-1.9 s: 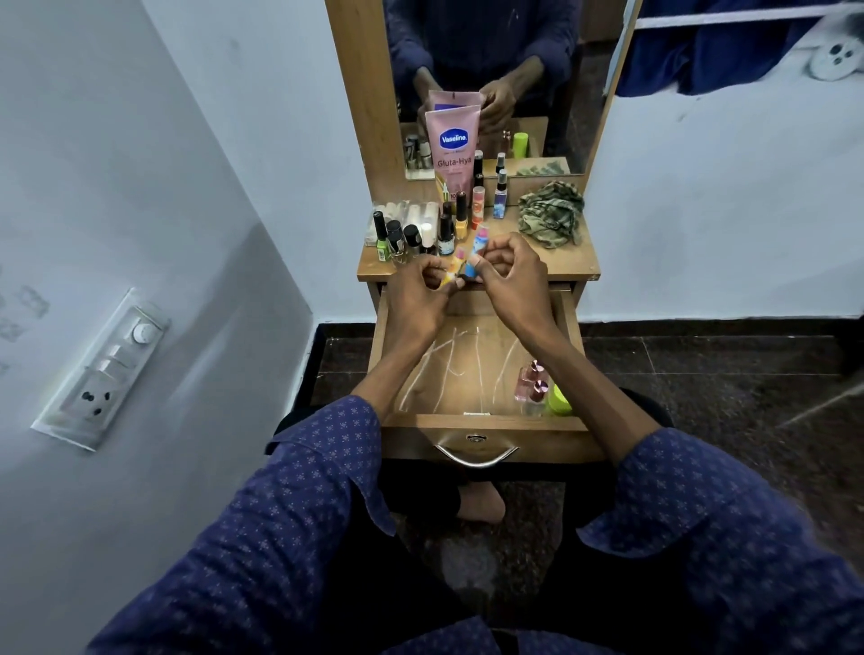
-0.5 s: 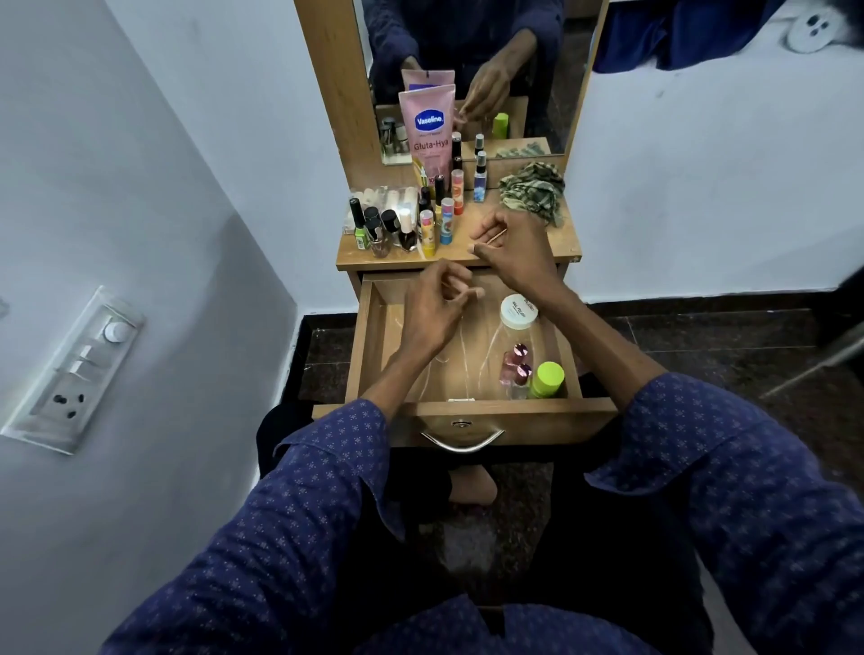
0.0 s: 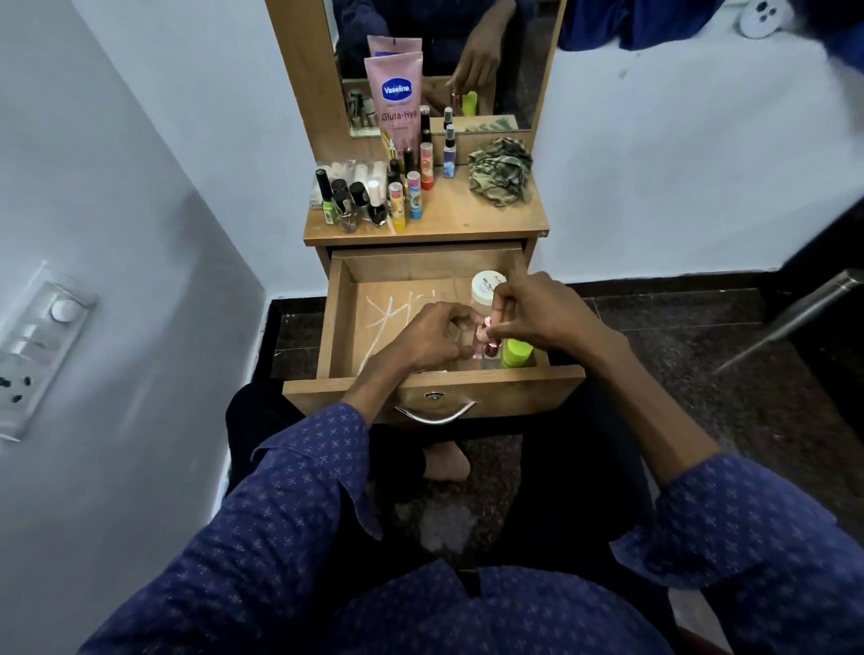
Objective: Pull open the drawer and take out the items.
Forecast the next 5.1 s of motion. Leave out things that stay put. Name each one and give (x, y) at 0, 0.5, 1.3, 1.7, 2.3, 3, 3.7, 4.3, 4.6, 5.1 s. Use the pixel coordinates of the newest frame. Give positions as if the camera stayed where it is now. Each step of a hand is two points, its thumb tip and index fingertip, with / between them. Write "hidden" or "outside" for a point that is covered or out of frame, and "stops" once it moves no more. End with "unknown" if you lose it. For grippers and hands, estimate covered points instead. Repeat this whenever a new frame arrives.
pink perfume bottle: (483, 339) (469, 327) (430, 198) stops
clear perfume bottle with pink cap: (491, 354) (494, 348) (469, 186) (439, 158) stops
lime green bottle: (516, 354) (516, 354) (516, 354) (516, 354) (516, 354) (518, 350) (475, 276) (477, 188) (461, 185) (456, 172)
left hand: (467, 351)/(477, 327) (451, 338)/(458, 329) (439, 199)/(426, 208) (441, 196)/(429, 202) (444, 226)/(427, 218) (503, 366)/(510, 348) (476, 290)/(464, 278) (495, 299)/(472, 276) (499, 297)/(479, 276) (502, 293)/(478, 267)
right hand: (484, 338)/(503, 327) (487, 366)/(489, 335) (465, 192)/(471, 156) (438, 173)/(442, 139) (472, 197)/(470, 170) (511, 276)/(507, 280) (469, 299)/(483, 273) (464, 207)/(484, 186) (452, 206)/(469, 183) (498, 196)/(501, 201)

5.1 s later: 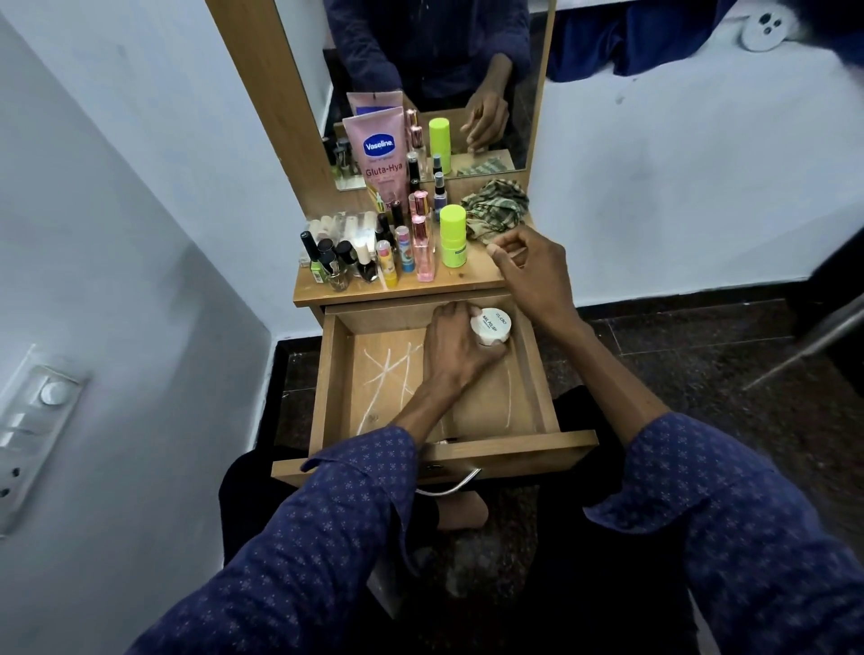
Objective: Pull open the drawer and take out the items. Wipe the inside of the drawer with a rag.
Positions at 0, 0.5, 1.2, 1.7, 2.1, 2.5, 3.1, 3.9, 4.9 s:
round white cream jar: (491, 325) (471, 279) (464, 261) (456, 263) stops
green checked rag: (495, 209) (495, 209) (504, 229) (538, 281) (441, 355) (442, 364) (352, 406) (376, 427) (394, 391)
left hand: (503, 344)/(477, 316) (483, 300)/(452, 274) (465, 281)/(461, 263) (424, 327)/(427, 327) (395, 345)/(400, 354) (342, 380)/(324, 346) (336, 381)/(324, 344) (343, 384)/(329, 340) (353, 382)/(332, 341)
right hand: (491, 247)/(495, 250) (511, 250)/(506, 252) (510, 236)/(500, 223) (564, 270)/(529, 260) (451, 333)/(441, 324) (459, 370)/(442, 351) (358, 432)/(373, 437) (396, 437)/(389, 438) (458, 432)/(458, 441)

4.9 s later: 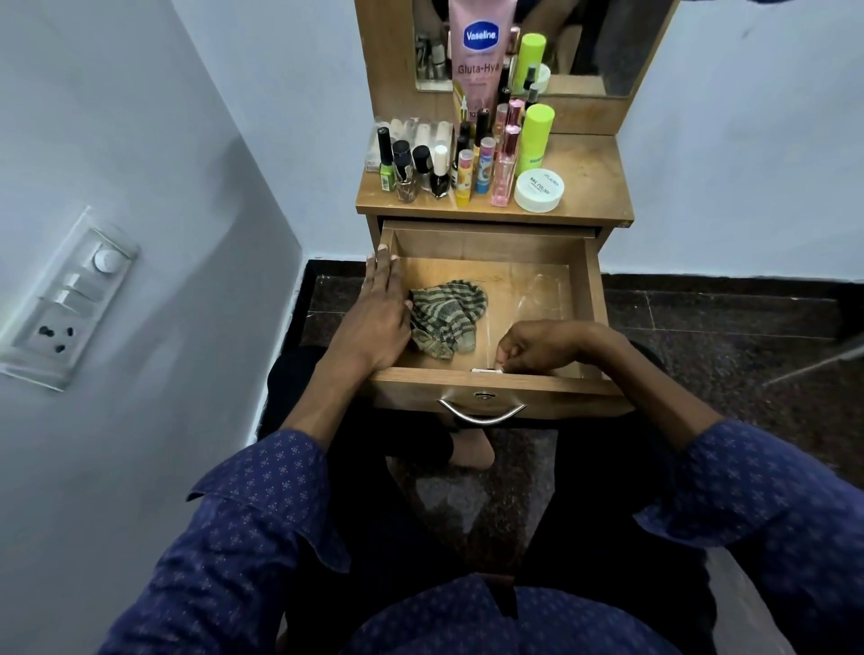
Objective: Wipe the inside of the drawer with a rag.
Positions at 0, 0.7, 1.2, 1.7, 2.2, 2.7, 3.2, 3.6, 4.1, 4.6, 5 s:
green checked rag: (447, 317) (447, 317) (447, 317) (436, 323) (412, 263) (523, 280) (496, 278) (478, 347) (529, 343) (430, 351) (490, 356)
left hand: (409, 300)/(392, 254) (407, 303)/(391, 254) (408, 302)/(390, 254) (405, 303)/(390, 255) (400, 304)/(388, 255) (402, 303)/(389, 253) (405, 309)/(388, 255) (401, 308)/(389, 257) (400, 309)/(391, 255) (393, 307)/(390, 256) (379, 263)/(382, 248)
right hand: (505, 368)/(503, 377) (479, 181)/(492, 177) (475, 189)/(491, 179) (437, 326)/(435, 304) (416, 284)/(420, 268) (550, 279)/(547, 281) (518, 282)/(521, 267) (504, 355)/(488, 343) (542, 351)/(545, 342) (452, 355)/(446, 361) (515, 354)/(519, 366)

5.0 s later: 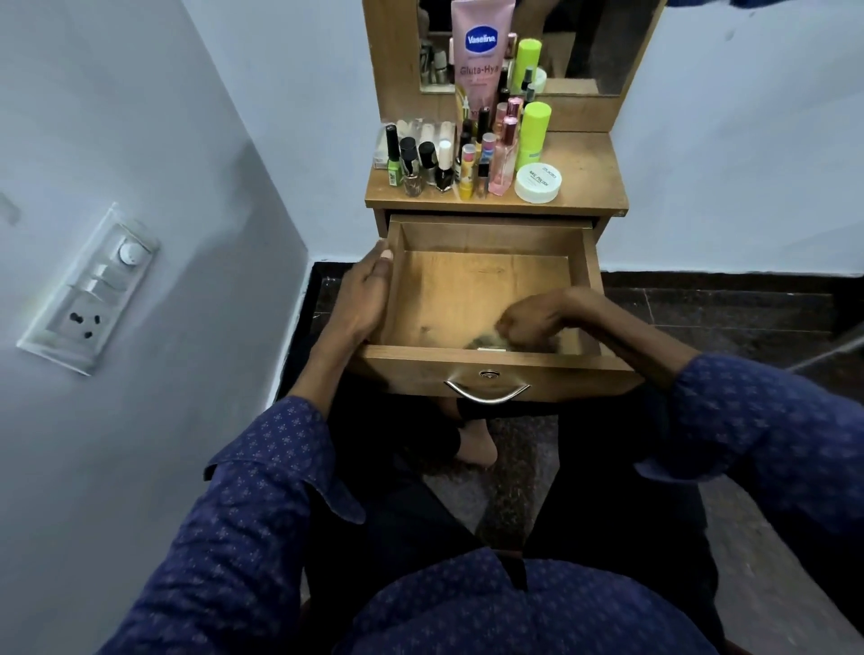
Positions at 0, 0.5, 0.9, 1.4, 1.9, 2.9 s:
green checked rag: (494, 340) (464, 336) (393, 276) (379, 230) (424, 266) (405, 248)
left hand: (388, 251)/(390, 238) (386, 241)/(395, 246) (329, 224)/(365, 243) (330, 220)/(362, 230) (378, 232)/(379, 235) (399, 282)/(392, 243)
right hand: (518, 337)/(522, 348) (488, 332)/(492, 340) (405, 293)/(396, 270) (402, 235)/(412, 227) (439, 266)/(432, 261) (403, 226)/(395, 239)

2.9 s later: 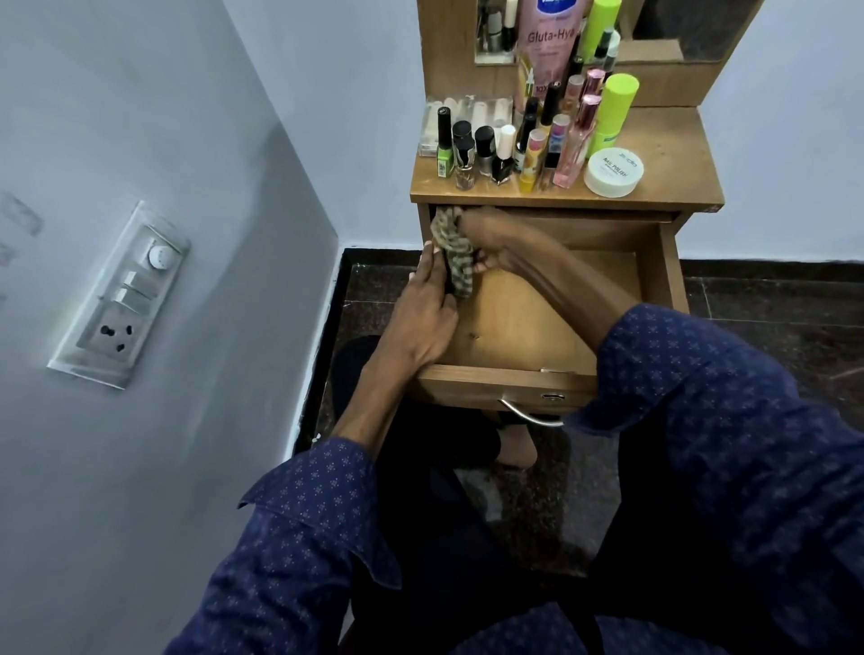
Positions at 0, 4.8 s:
green checked rag: (454, 249) (477, 270)
left hand: (450, 291)/(440, 245) (449, 258)/(444, 253)
right hand: (452, 224)/(443, 239) (487, 246)/(471, 260)

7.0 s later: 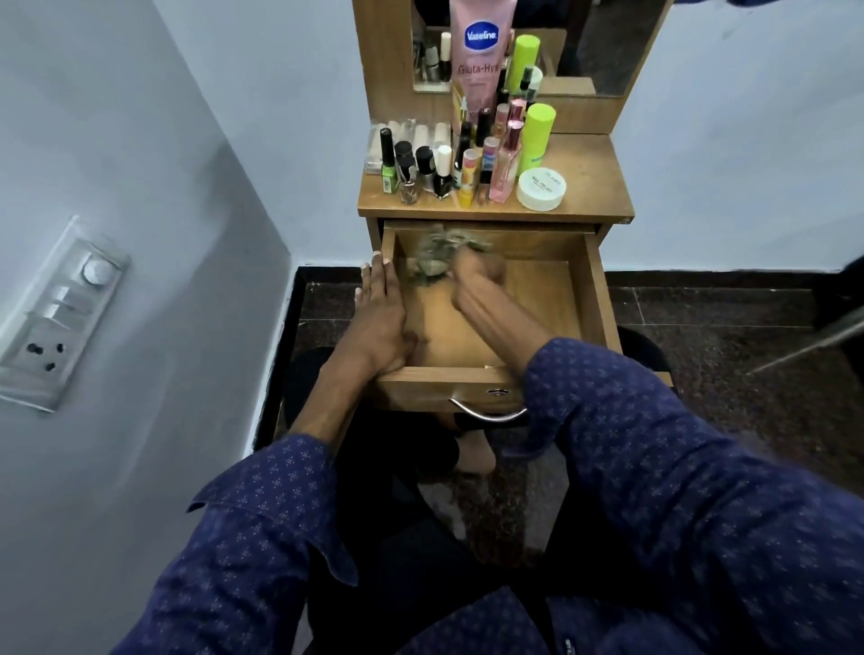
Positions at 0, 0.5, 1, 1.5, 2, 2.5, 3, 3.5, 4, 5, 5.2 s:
green checked rag: (440, 254) (415, 242) (415, 247) (414, 251) (420, 246) (522, 240) (523, 247) (425, 270) (501, 244) (567, 296) (571, 321)
left hand: (409, 341)/(380, 264) (414, 344)/(381, 263) (415, 342)/(380, 262) (410, 336)/(380, 259) (412, 335)/(382, 262) (422, 341)/(380, 261) (424, 341)/(382, 259) (423, 341)/(382, 259) (423, 343)/(382, 261) (427, 326)/(401, 262) (427, 328)/(401, 263)
right hand: (459, 259)/(460, 266) (414, 250)/(415, 246) unknown

